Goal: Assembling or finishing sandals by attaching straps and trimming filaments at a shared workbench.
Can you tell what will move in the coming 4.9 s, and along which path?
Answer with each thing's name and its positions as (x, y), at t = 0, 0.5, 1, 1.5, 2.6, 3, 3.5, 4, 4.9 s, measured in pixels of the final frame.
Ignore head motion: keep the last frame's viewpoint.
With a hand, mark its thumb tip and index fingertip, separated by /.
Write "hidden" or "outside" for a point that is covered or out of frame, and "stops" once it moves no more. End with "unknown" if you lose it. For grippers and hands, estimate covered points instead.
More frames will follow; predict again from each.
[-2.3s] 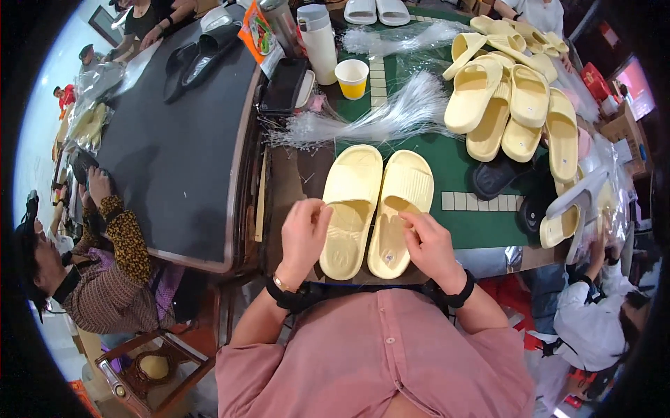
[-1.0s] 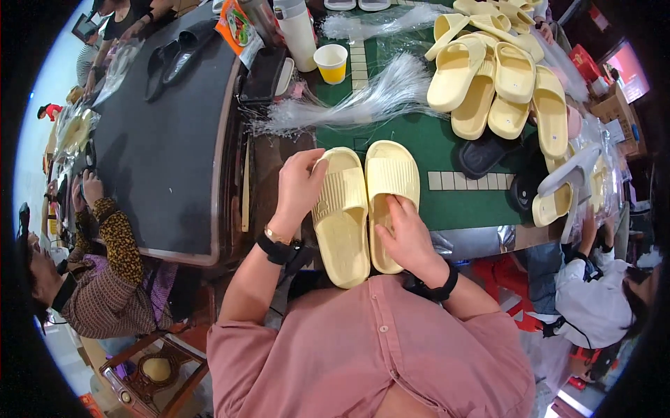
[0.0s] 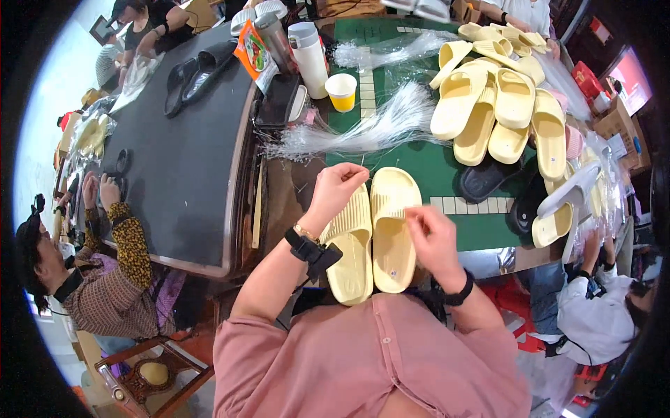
thin clear plastic tie: (381, 183) (369, 174) (371, 174) (371, 175) (373, 175) (375, 178) (377, 181) (367, 183) (374, 175)
left hand: (365, 174)/(363, 173) (362, 182)/(363, 172) (363, 181)/(364, 180) (364, 182)/(364, 181) (369, 181)/(368, 175) (388, 388)/(401, 368) outside (285, 416)/outside (370, 182)/(371, 177)
right hand: (410, 222)/(408, 209) (375, 179)/(372, 177) (379, 174)/(375, 174) (378, 176)/(373, 176) (385, 176)/(383, 178) (389, 172)/(386, 175) (383, 176)/(380, 179) (373, 180)/(371, 180) (384, 171)/(379, 172)

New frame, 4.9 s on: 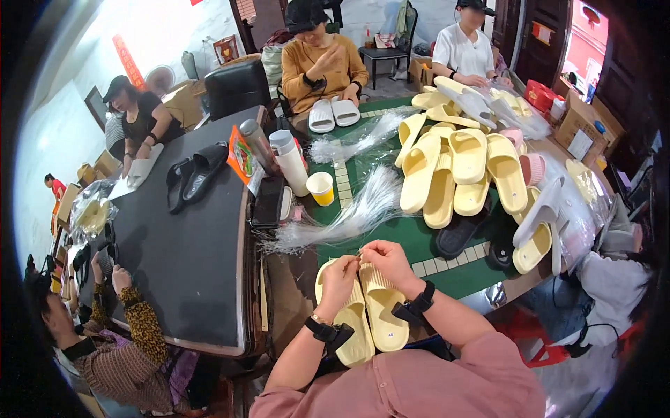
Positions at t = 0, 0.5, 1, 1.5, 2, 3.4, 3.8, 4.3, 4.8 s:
pale yellow slide sandal: (348, 311) (348, 311) (348, 311) (346, 313) (369, 286) (476, 156) stops
pale yellow slide sandal: (384, 303) (384, 303) (384, 303) (383, 284) (402, 251) (509, 147) stops
thin clear plastic tie: hidden hidden hidden hidden hidden (380, 252) (387, 214) (393, 245) hidden
left hand: (356, 263)/(356, 259) (359, 264)/(353, 249) (363, 263)/(358, 253) (345, 264)/(344, 257) (306, 281)/(307, 277) (376, 325)/(368, 303) (359, 311)/(361, 314) (312, 245)/(304, 240) (324, 291)/(323, 274)
right hand: (365, 252)/(361, 253) (460, 185)/(455, 178) (418, 286)/(417, 275) (361, 306)/(375, 296) (390, 273)/(395, 269) (381, 247)/(387, 248) (387, 208)/(391, 210) (396, 245)/(396, 244) (403, 254)/(402, 254)

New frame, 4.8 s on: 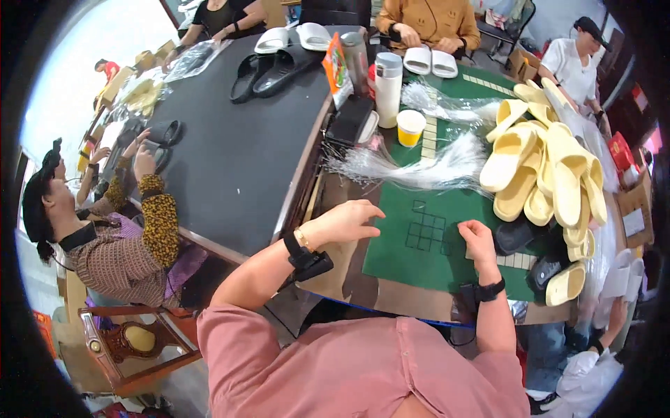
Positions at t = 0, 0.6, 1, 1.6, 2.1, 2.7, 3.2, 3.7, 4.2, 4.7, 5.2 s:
black slide sandal: (155, 159) (155, 159) (155, 159) (193, 163) (223, 152) (267, 168) (394, 236) (391, 244) (398, 251) stops
black slide sandal: (162, 133) (162, 133) (162, 133) (214, 131) (226, 126) (296, 193) (416, 256) (431, 259) (441, 253) stops
thin clear plastic tie: hidden hidden hidden hidden hidden hidden hidden hidden (459, 242) (410, 264) (400, 264)
left hand: (375, 232)/(380, 215) (369, 222)/(372, 212) (345, 176)/(345, 162) (189, 151)/(173, 149) (207, 135)/(203, 123) (258, 169)/(248, 173) (382, 229)/(371, 231) (370, 247)/(365, 225) (381, 260)/(382, 243) (411, 271)/(411, 278) (362, 223)/(371, 233)
right hand: (459, 228)/(458, 227) (451, 218)/(448, 220) (450, 216)/(448, 219) (447, 216)/(445, 219) (448, 219)/(447, 221) (432, 215)/(432, 216) (466, 224)/(461, 225) (444, 269)/(465, 242) (450, 249)/(459, 227) (422, 245)/(437, 219) (421, 286)/(424, 287)

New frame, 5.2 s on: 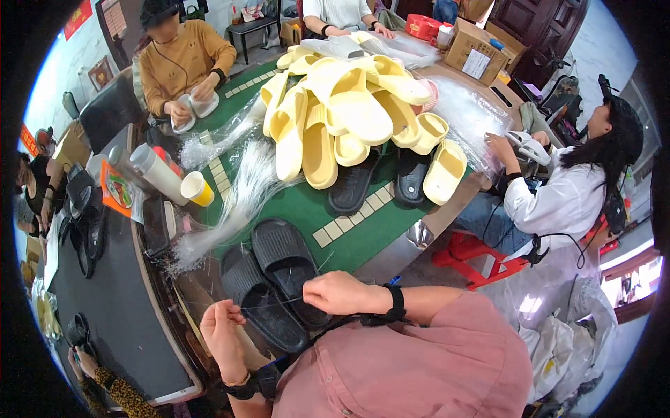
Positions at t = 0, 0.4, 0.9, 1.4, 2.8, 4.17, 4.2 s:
thin clear plastic tie: (272, 304) (295, 338) (305, 348) (272, 303) hidden (246, 246) (246, 247)
left hand: (216, 303)/(229, 303) (260, 317)/(267, 329) (280, 334)/(279, 349) (251, 314)/(250, 324) (218, 267)/(217, 272) (241, 254)/(240, 248) (241, 254)/(240, 248)
right hand: (306, 303)/(312, 300) (318, 315)/(322, 310) (318, 331)/(325, 325) (298, 294)/(304, 290) (278, 225)/(279, 222) (255, 249)/(252, 243) (255, 249)/(252, 243)

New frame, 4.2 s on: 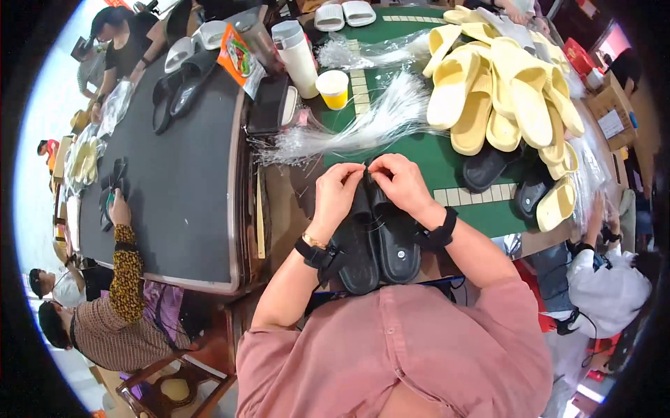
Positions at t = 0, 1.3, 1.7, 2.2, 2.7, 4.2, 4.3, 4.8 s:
thin clear plastic tie: (366, 168) (378, 168) (381, 164) (382, 159) (380, 153) (368, 171) (371, 172) (383, 164)
left hand: (358, 173)/(358, 166) (376, 176)/(372, 173) (377, 172)/(374, 171) (382, 172)/(376, 172) (382, 168)/(373, 169) (365, 180)/(362, 175) (369, 179)/(366, 174) (381, 172)/(376, 173)
right hand: (375, 175)/(375, 168) (385, 172)/(383, 159) (387, 170)/(383, 156) (391, 165)/(386, 151) (390, 162)/(385, 149) (374, 175)/(373, 166) (377, 174)/(376, 164) (389, 166)/(386, 157)

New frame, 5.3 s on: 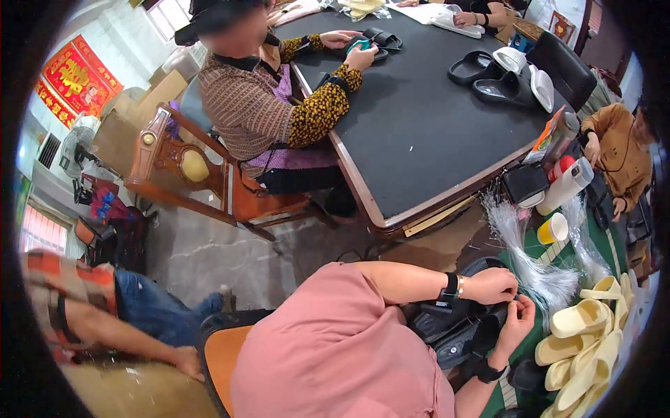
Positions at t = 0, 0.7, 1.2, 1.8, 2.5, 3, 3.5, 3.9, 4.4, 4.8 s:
left hand: (509, 299)/(508, 295) (509, 299)/(508, 295) (510, 298)/(507, 295) (510, 298)/(508, 294) (510, 298)/(508, 295) (510, 298)/(508, 294) (503, 294)/(502, 290) (504, 295)/(506, 290) (502, 258)/(507, 249) (470, 260)/(477, 253)
right hand: (514, 302)/(519, 297) (514, 302)/(520, 297) (515, 302)/(521, 296) (515, 301)/(521, 295) (514, 301)/(521, 296) (515, 301)/(521, 296) (507, 297)/(513, 292) (508, 301)/(515, 295) (554, 350)/(561, 348) (527, 403)/(536, 397)

